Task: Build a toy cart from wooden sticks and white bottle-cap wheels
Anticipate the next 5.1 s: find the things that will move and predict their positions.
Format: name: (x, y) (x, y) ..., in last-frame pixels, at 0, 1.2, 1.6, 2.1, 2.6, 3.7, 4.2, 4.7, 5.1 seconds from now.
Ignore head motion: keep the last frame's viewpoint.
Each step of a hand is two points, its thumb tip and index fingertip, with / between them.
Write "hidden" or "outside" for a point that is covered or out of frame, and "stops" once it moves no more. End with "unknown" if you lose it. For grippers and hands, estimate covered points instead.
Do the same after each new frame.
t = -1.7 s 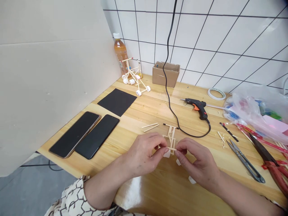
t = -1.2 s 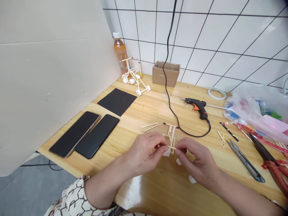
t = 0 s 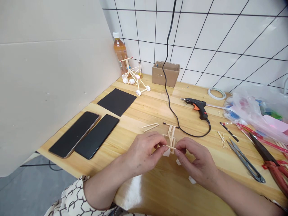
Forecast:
left hand: (166, 147)/(166, 149) (165, 146)/(166, 148) (166, 147)/(166, 148) (167, 147)/(166, 147) (164, 150)/(164, 145) (164, 154)/(163, 146) (165, 153)/(168, 143) (167, 150)/(170, 142) (170, 151)/(173, 143)
right hand: (177, 152)/(176, 156) (176, 152)/(176, 154) (176, 152)/(176, 154) (176, 152)/(176, 154) (178, 152)/(178, 152) (206, 159)/(204, 155) (177, 152)/(175, 150) (176, 150)/(173, 152) (176, 150)/(174, 153)

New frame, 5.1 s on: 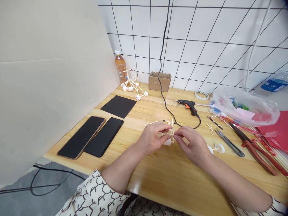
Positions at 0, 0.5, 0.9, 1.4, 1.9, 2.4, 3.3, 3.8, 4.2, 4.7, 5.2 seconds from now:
left hand: (172, 136)/(173, 130) (172, 137)/(175, 131) (172, 136)/(175, 130) (172, 136)/(175, 130) (171, 135)/(175, 131) (171, 134)/(175, 130) (171, 134)/(175, 131) (172, 135)/(175, 131) (171, 135)/(175, 131) (171, 135)/(175, 130) (163, 133)/(168, 126)
right hand: (176, 136)/(175, 139) (176, 136)/(175, 139) (175, 136)/(174, 138) (175, 136)/(174, 139) (176, 135)/(174, 138) (175, 135)/(174, 138) (176, 137)/(175, 137) (175, 135)/(174, 138) (175, 135)/(175, 138) (175, 136)/(174, 137) (183, 137)/(181, 137)

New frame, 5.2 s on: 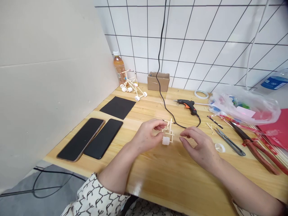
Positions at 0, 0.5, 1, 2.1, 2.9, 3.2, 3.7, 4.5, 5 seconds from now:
gray metal thread snips: (231, 143) (231, 143) (231, 143) (231, 143) (231, 143) (227, 140) (230, 139) (204, 149) (185, 148)
left hand: (162, 133)/(167, 126) (162, 143)/(160, 138) (160, 144)/(161, 139) (160, 142)/(157, 144) (161, 143)/(156, 144) (160, 142)/(156, 143) (173, 145)/(167, 138) (173, 140)/(169, 140) (172, 141)/(168, 142)
right hand: (182, 138)/(181, 138) (195, 143)/(193, 144) (197, 144)/(195, 145) (186, 157)/(184, 161) (241, 142)/(243, 143) (225, 145)/(229, 145) (231, 143)/(233, 145) (205, 155)/(200, 152) (187, 145)/(183, 155)

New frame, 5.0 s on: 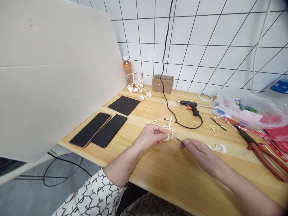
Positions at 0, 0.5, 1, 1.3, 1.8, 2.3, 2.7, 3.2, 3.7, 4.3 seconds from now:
gray metal thread snips: (182, 142) (178, 140) (177, 138) (176, 139) (200, 144) (231, 138) (238, 136) (229, 137) (225, 136) (234, 144)
left hand: (170, 135)/(167, 137) (169, 136)/(166, 138) (169, 137)/(166, 137) (169, 137)/(166, 138) (174, 157)/(172, 157) (176, 151)/(175, 153) (176, 157)/(177, 158) (190, 176)/(182, 173) (193, 182)/(191, 179) (191, 180)/(188, 180)
right hand: (184, 139)/(181, 150) (178, 136)/(177, 148) (176, 136)/(178, 147) (176, 138)/(180, 149) (202, 145)/(202, 153) (232, 139)/(231, 142) (237, 137)/(236, 140) (226, 136)/(229, 141) (226, 135)/(228, 137) (202, 149)/(198, 146)

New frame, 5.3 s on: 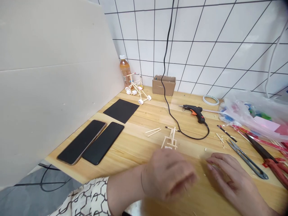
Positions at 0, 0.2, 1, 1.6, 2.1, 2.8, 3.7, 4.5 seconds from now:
left hand: (195, 179)/(197, 174) (168, 127)/(168, 131) (165, 134)/(164, 139) (164, 134)/(166, 136) (164, 136)/(166, 140) (163, 137)/(167, 137) (164, 137)/(170, 139) (164, 128)/(164, 128)
right hand: (210, 168)/(206, 163) (208, 165)/(204, 160) (189, 150)/(180, 150) (182, 151)/(176, 148) (180, 153)/(173, 146) (181, 151)/(173, 145) (194, 135)/(190, 129) unknown

